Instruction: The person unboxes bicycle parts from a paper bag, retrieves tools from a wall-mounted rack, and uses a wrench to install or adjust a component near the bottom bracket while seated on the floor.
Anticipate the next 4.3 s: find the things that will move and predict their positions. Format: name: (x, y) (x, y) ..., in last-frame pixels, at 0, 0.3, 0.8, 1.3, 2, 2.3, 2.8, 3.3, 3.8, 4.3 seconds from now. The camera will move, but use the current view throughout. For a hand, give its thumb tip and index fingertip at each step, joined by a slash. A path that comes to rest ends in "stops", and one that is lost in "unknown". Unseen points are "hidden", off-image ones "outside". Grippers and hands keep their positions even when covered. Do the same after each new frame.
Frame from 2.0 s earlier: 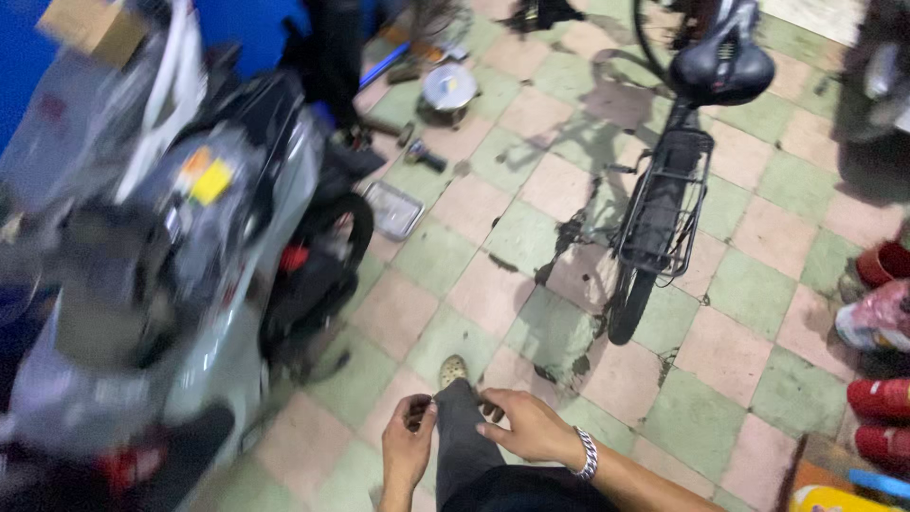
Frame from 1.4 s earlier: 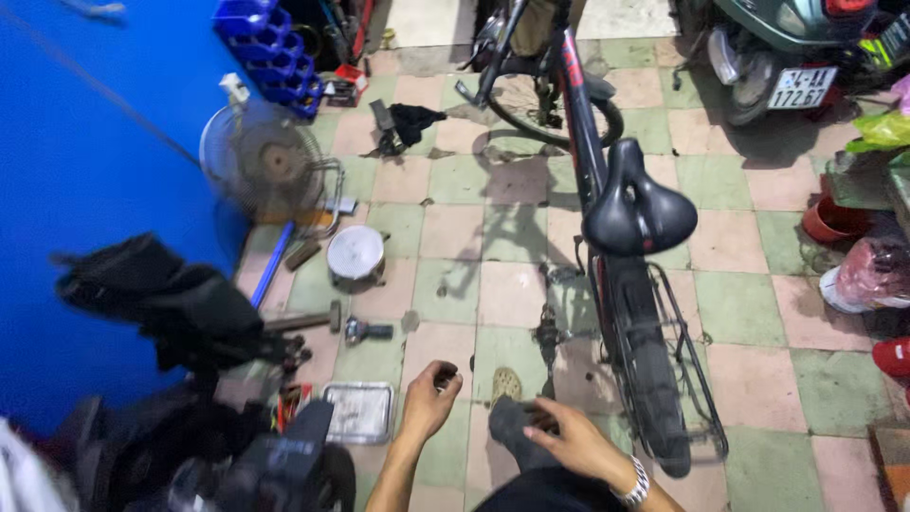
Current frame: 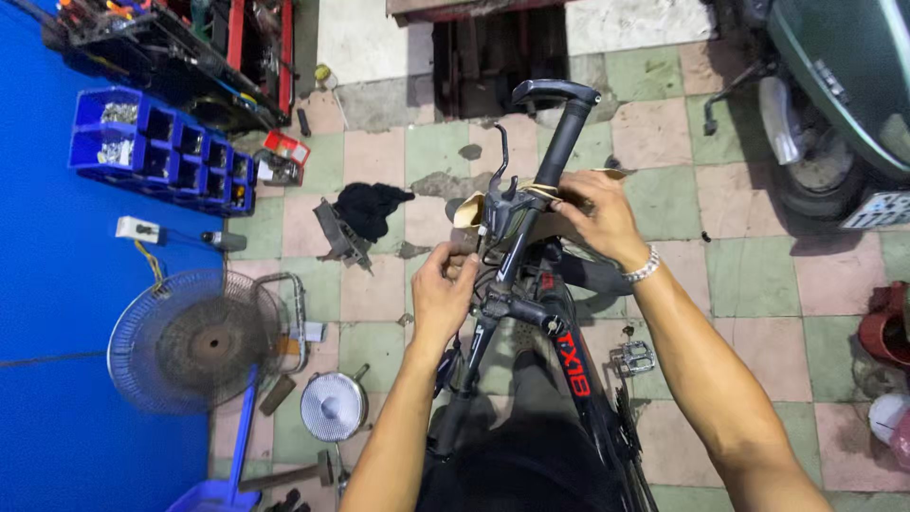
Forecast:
brown paper bag: (533, 213) (551, 213) (605, 144) (528, 127) (386, 293) (416, 338) (407, 288) (408, 300) (409, 296) (430, 295)
bubble-wrapped bicycle part: hidden hidden hidden hidden hidden hidden hidden (404, 296) (404, 296) (433, 292)
left hand: (474, 257)/(468, 254) (477, 255)/(475, 251) (518, 179)/(502, 153) (517, 86)/(515, 84) (367, 277)/(377, 278) (404, 331)/(409, 329) (421, 307)/(425, 305) (399, 320)/(399, 321) (404, 308)/(398, 305) (432, 294)/(432, 300)
right hand: (557, 207)/(561, 186) (570, 214)/(569, 204) (628, 97)/(628, 91) (511, 83)/(509, 70) (462, 355)/(455, 340) (433, 426)/(427, 409) (429, 324)/(428, 312) (438, 300)/(437, 297) (440, 290)/(438, 292) (446, 287)/(444, 289)

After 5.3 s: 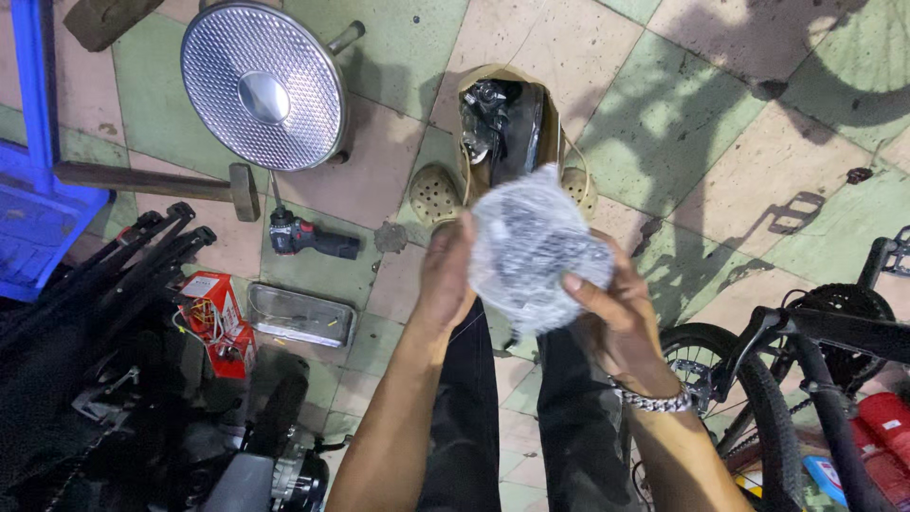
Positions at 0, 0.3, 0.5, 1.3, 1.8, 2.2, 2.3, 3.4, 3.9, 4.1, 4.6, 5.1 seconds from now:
brown paper bag: (509, 125) (509, 125) (499, 133) (463, 103) (346, 49) (342, 106) stops
bubble-wrapped bicycle part: (537, 253) (690, 244) (657, 216) (516, 141) (454, 122) (516, 274) (515, 275) (540, 189) stops
left hand: (465, 218)/(495, 223) (520, 217)/(508, 206) (530, 192)/(507, 157) (475, 157)/(467, 152) (405, 130)/(399, 114) (491, 293)/(484, 266) (499, 299)/(495, 280) (465, 348)/(453, 344) (542, 476)/(542, 467) outside outside (618, 461)/(617, 462)
right hand: (577, 281)/(564, 240) (699, 269)/(679, 252) (670, 234)/(658, 230) (514, 163)/(494, 155) (471, 162)/(467, 149) (539, 334)/(558, 286) (544, 341)/(560, 293) (517, 380)/(511, 361) outside outside outside outside

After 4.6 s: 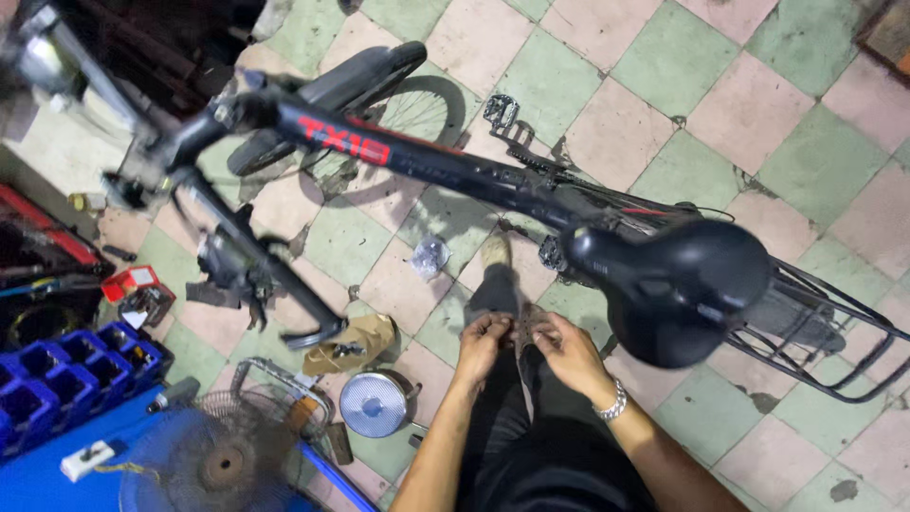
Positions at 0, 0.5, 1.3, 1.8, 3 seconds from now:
left hand: (504, 321)/(513, 317) (500, 300)/(507, 300) (500, 304)/(508, 304) (495, 303)/(503, 303) (394, 324)/(402, 319)
right hand: (537, 336)/(542, 314) (502, 321)/(505, 306) (509, 318)/(512, 309) (506, 315)/(508, 306) (429, 342)/(418, 322)

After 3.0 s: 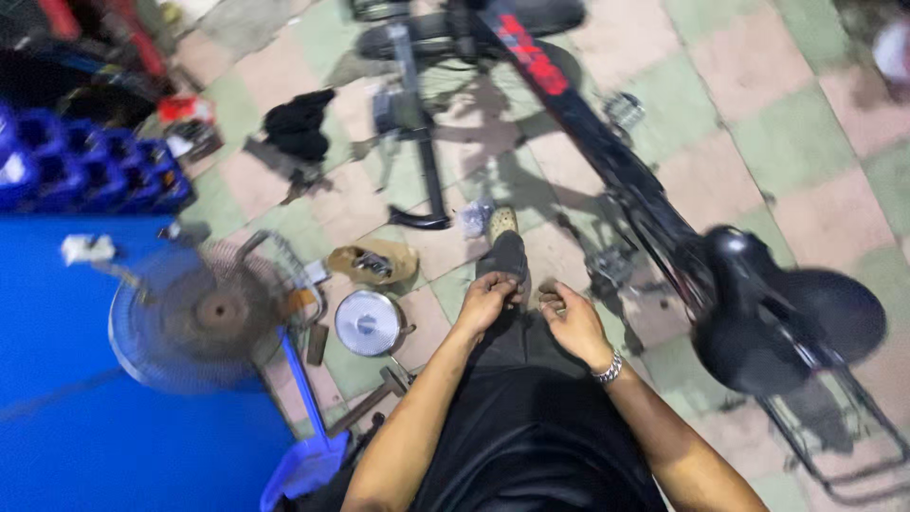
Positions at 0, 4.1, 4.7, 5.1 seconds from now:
left hand: (512, 281)/(519, 281) outside outside outside/(197, 5)
right hand: (547, 306)/(543, 286) outside outside outside

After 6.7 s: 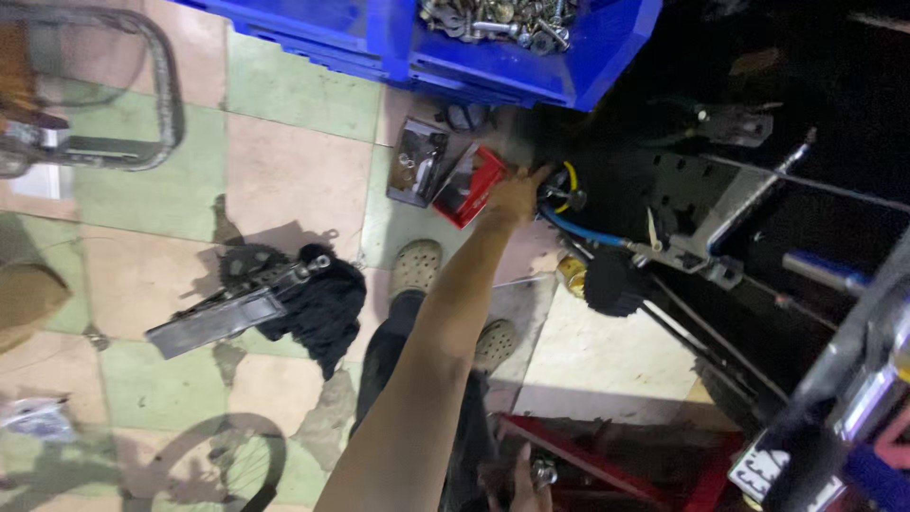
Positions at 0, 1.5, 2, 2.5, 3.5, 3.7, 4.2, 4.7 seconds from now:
silver wrenches: (529, 474) (567, 380) (516, 378) (529, 366) (590, 377) (568, 368) (634, 471) outside
hex key set in blue holder: hidden (542, 378) (491, 375) (503, 368) (566, 370) (574, 344) (644, 456) outside
small jar of yellow grease: (573, 273) (504, 220) (611, 208) (611, 208) (611, 208) (611, 208) hidden hidden
large deep steel tray: hidden (408, 168) (429, 181) (469, 184) (578, 139) stops
medium steel tray: hidden hidden hidden hidden (538, 326) (590, 367) outside outside
left hand: (528, 195)/(545, 163) (460, 212)/(462, 218) (423, 174)/(426, 170) (446, 257)/(450, 251) (456, 398)/(442, 360) (460, 415)/(457, 373) (432, 498)/(424, 441) outside
right hand: (534, 448)/(515, 453) (536, 368)/(508, 372) (484, 381)/(467, 385) (501, 365)/(479, 366) (565, 342)/(525, 344) (598, 369)/(543, 362) outside outside

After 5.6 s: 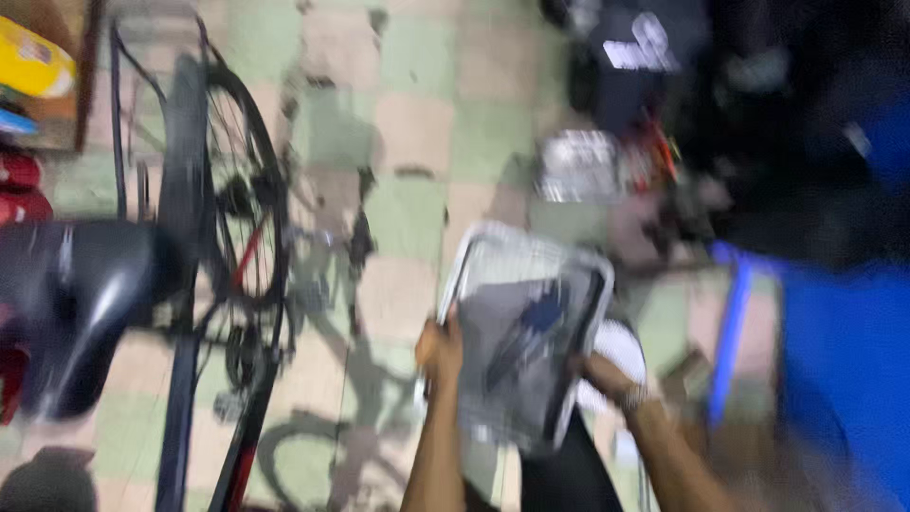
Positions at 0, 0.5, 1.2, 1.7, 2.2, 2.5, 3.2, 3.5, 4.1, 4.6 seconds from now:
silver wrenches: (537, 356) (514, 229) (458, 263) hidden hidden hidden hidden hidden hidden hidden
hex key set in blue holder: (526, 334) (505, 222) (450, 258) stops
medium steel tray: (519, 336) (490, 219) (446, 259) stops
small dirty steel tray: (580, 166) (580, 166) (557, 181) (684, 286) (628, 297) (557, 351) (640, 293) (541, 196) (510, 187) (694, 80)
left hand: (456, 305)/(444, 315) (449, 235)/(448, 248) (429, 308)/(419, 302) (546, 382)/(544, 385) (523, 409)/(520, 413) (456, 477)/(457, 482) (532, 482)/(528, 485) (641, 422)/(644, 430) (607, 203)/(601, 194) (715, 81)/(691, 79)
right hand: (566, 368)/(556, 357) (649, 260)/(642, 266) (529, 314)/(535, 309) (643, 467)/(650, 464) (635, 467)/(642, 454) (579, 508)/(584, 497) (616, 381)/(618, 378) (620, 235)/(618, 226) (506, 166)/(509, 163) (562, 151)/(553, 174)

